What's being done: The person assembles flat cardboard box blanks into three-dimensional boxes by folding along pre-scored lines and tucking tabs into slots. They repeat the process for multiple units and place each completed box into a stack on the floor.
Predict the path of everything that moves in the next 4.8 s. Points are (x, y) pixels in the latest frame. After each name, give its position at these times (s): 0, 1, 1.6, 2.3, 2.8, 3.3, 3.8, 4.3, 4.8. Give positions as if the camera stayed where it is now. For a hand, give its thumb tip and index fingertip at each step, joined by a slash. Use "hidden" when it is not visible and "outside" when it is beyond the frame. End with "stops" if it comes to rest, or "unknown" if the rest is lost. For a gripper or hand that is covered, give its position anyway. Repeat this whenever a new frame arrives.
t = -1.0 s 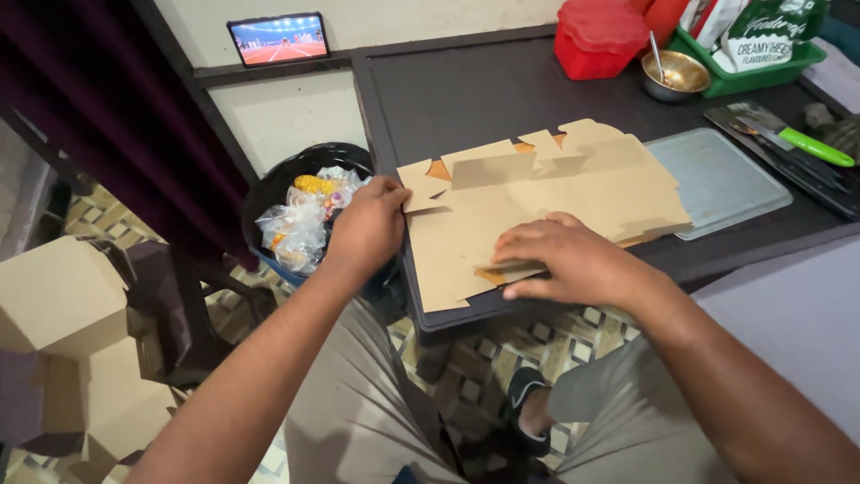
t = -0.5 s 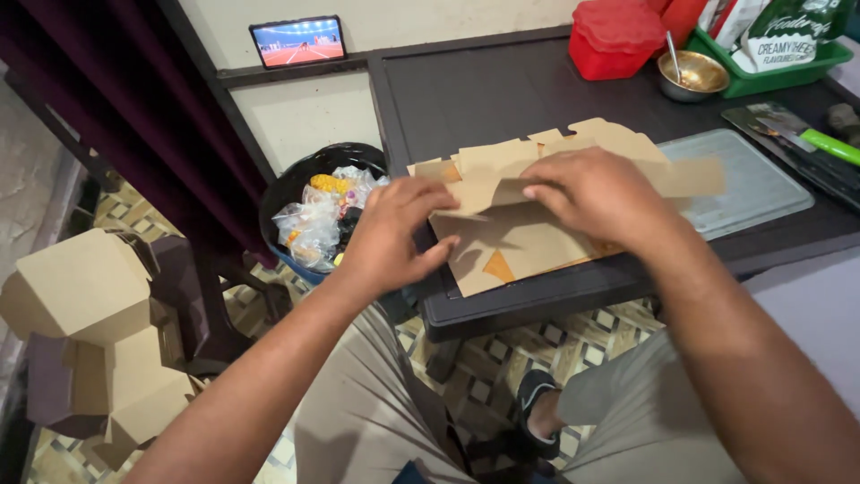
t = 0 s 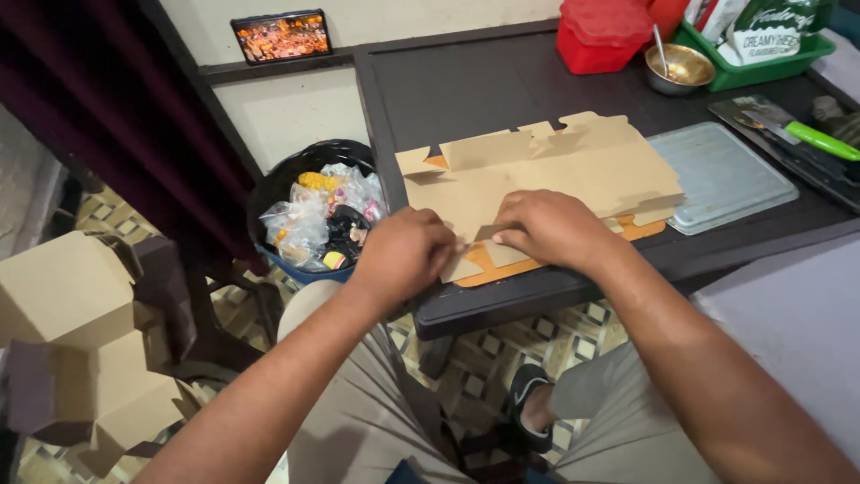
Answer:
brown cardboard box blank: (535, 179) (533, 175) (547, 182) (556, 174) (530, 168) (531, 170) (532, 174) (528, 171) (537, 186)
left hand: (457, 251)/(446, 246) (426, 227)/(437, 209) (543, 230)/(536, 220) (542, 214)/(520, 216) (528, 216)/(542, 215) (530, 223)/(547, 216) (533, 233)/(528, 239) (500, 158)/(488, 122) (482, 175)/(484, 169)
right hand: (497, 240)/(498, 233) (489, 240)/(497, 226) (623, 223)/(623, 196) (588, 210)/(587, 199) (549, 215)/(555, 192) (556, 216)/(560, 198) (586, 222)/(579, 217) (579, 167)/(559, 163) (521, 134)/(517, 127)

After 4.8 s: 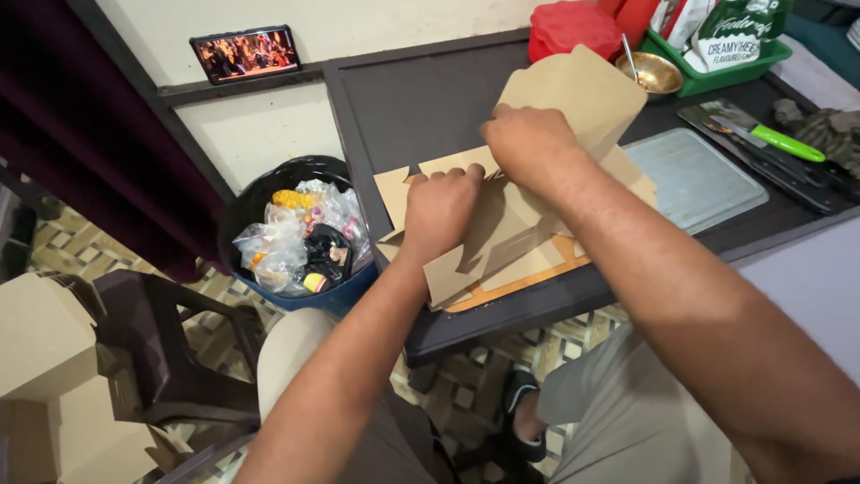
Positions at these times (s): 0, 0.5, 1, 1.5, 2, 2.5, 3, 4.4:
brown cardboard box blank: (524, 202) (538, 189) (527, 208) (514, 207) (511, 192) (518, 195) (545, 154) outside
left hand: (467, 193)/(469, 186) (467, 192)/(468, 187) (467, 182)/(465, 179) (459, 182)/(453, 190) (457, 179)/(447, 187) (470, 173)/(462, 180) (434, 162)/(414, 141) outside
right hand: (506, 148)/(501, 141) (518, 150)/(510, 144) (496, 170)/(485, 169) (579, 238)/(587, 223) (553, 203)/(558, 192) (592, 183)/(581, 172) (641, 157)/(619, 137) (44, 314)/(64, 317)

